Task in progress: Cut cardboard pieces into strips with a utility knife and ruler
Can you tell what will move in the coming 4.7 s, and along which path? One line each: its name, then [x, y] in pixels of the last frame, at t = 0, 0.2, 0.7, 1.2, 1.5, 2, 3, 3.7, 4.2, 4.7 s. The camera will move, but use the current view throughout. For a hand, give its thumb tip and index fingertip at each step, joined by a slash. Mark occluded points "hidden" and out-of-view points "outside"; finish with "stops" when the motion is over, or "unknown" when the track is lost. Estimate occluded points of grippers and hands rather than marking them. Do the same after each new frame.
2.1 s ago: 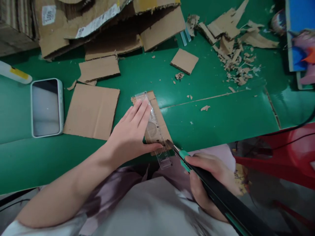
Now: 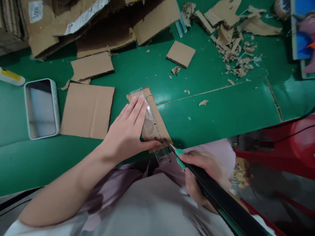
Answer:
green and black utility knife: [208, 187] [209, 191] [210, 192] [217, 194] [211, 193] [218, 195] [220, 195] [215, 192] [214, 191] [210, 193]
right hand: [188, 168]/[183, 159] [187, 169]/[182, 163] [190, 172]/[185, 165] [197, 177]/[192, 168] [192, 175]/[185, 166] [196, 176]/[191, 169] [198, 172]/[193, 166] [193, 171]/[188, 165] [192, 171]/[188, 164] [188, 171]/[184, 164]

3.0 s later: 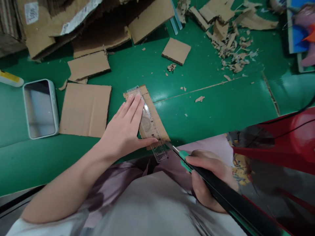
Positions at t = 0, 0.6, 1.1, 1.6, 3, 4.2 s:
green and black utility knife: [214, 187] [209, 185] [209, 184] [205, 186] [231, 177] hidden
right hand: [193, 166]/[188, 160] [189, 165]/[183, 159] [187, 166]/[184, 159] [184, 166]/[179, 159] [199, 156]/[206, 145] unknown

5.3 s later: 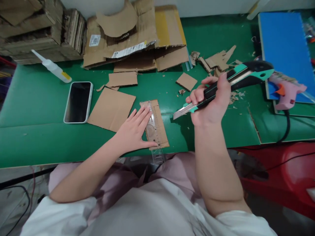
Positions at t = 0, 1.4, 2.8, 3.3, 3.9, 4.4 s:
green and black utility knife: [220, 88] [212, 83] [185, 77] [173, 72] [181, 77] [181, 77]
clear plastic ruler: [152, 130] [157, 131] [140, 113] stops
small scored cardboard rectangle: [155, 124] [161, 127] [159, 127] stops
left hand: [158, 146]/[152, 112] [159, 143]/[159, 116] [156, 148]/[158, 122] stops
right hand: [228, 69]/[206, 84] [214, 64]/[196, 91] [178, 66]/[172, 91] [163, 66]/[164, 85] [171, 66]/[172, 87] [171, 66]/[172, 87]

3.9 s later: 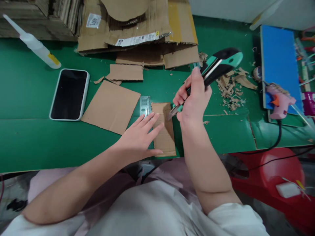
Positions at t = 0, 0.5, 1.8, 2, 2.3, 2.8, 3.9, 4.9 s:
green and black utility knife: [204, 77] [203, 78] [208, 80] [209, 80] [205, 80] [207, 82] [203, 85] [220, 114]
right hand: [196, 63]/[189, 88] [195, 64]/[189, 88] [203, 64]/[190, 92] [208, 63]/[193, 93] [197, 69]/[188, 95] [201, 69]/[190, 95] [191, 80]/[183, 101] [200, 102]/[190, 115]

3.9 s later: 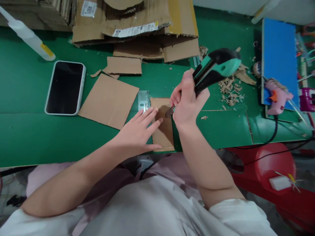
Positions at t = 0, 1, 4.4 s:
green and black utility knife: [203, 76] [220, 105] hidden
left hand: [160, 146]/[161, 119] [160, 146]/[162, 120] [169, 150]/[164, 121]
right hand: [191, 71]/[182, 95] [200, 94]/[189, 108] unknown

